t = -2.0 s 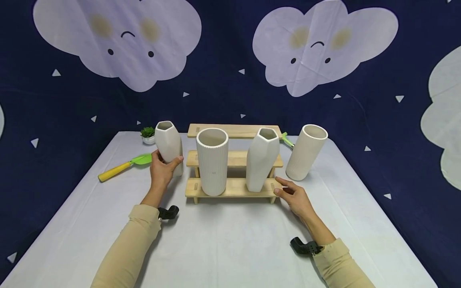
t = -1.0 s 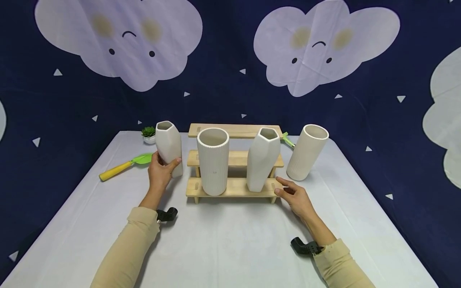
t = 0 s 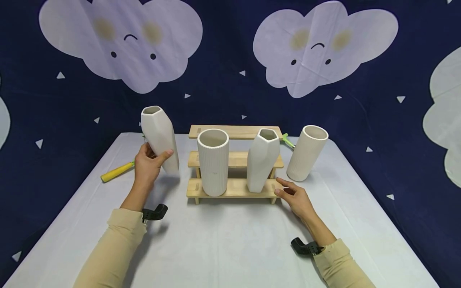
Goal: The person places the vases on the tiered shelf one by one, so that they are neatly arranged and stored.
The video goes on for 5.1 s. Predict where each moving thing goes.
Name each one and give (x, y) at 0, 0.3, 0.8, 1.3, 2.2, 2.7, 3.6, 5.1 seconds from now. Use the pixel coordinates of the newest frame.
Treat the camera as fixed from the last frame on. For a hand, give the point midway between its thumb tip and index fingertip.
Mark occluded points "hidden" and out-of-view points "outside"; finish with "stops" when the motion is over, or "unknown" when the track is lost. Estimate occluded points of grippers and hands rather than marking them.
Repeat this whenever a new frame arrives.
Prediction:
white faceted vase: (161, 140) (159, 132) (159, 119) (167, 108) (190, 95) (199, 96) (208, 96) (212, 97)
left hand: (164, 145) (162, 138) (163, 127) (171, 115) (194, 102) (202, 102) (210, 105) (210, 106)

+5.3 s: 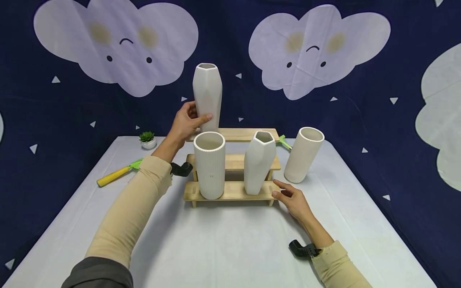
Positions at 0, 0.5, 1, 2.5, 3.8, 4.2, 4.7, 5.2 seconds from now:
left hand: (206, 109) (198, 109) (187, 111) (173, 147) (184, 185) (187, 188) (192, 189) (193, 189)

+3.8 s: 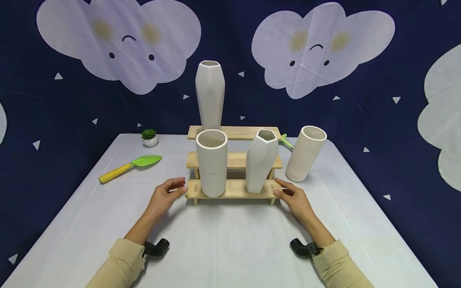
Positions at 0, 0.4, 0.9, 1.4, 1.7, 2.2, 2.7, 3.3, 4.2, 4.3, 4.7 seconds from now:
left hand: (186, 183) (189, 186) (193, 187) stops
right hand: (276, 186) (276, 185) (276, 186) (276, 186) (276, 186) (277, 185) (284, 184) (298, 177) (310, 170) (311, 168) (311, 164)

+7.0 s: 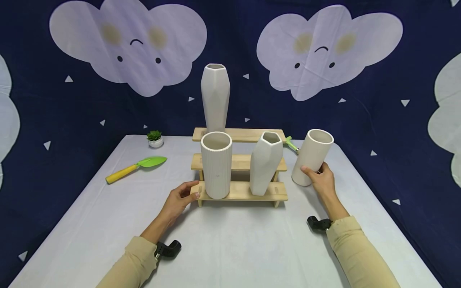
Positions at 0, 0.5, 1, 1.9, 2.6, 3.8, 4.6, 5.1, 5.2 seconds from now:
white cylindrical vase: (312, 158) (318, 156) (321, 150) (318, 133) (310, 120) (287, 104) (276, 103) (270, 103) (269, 104)
right hand: (310, 163) (315, 163) (316, 157) (313, 141) (305, 129) (283, 113) (273, 111) (268, 113) (267, 113)

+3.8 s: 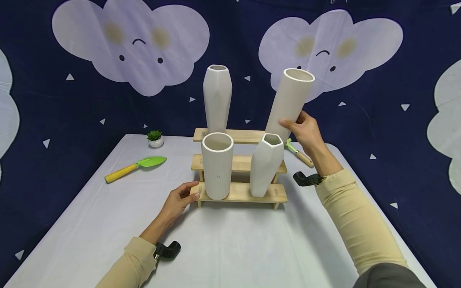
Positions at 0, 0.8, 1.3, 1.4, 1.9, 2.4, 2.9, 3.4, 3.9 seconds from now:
white cylindrical vase: (289, 106) (278, 105) (271, 105) stops
left hand: (199, 189) (199, 190) (199, 189) (199, 190) (199, 189) (199, 189) (199, 189) (196, 187) (185, 183)
right hand: (284, 115) (274, 113) (269, 114) (268, 115) (266, 115) (266, 114) (274, 115) (287, 121) (293, 131)

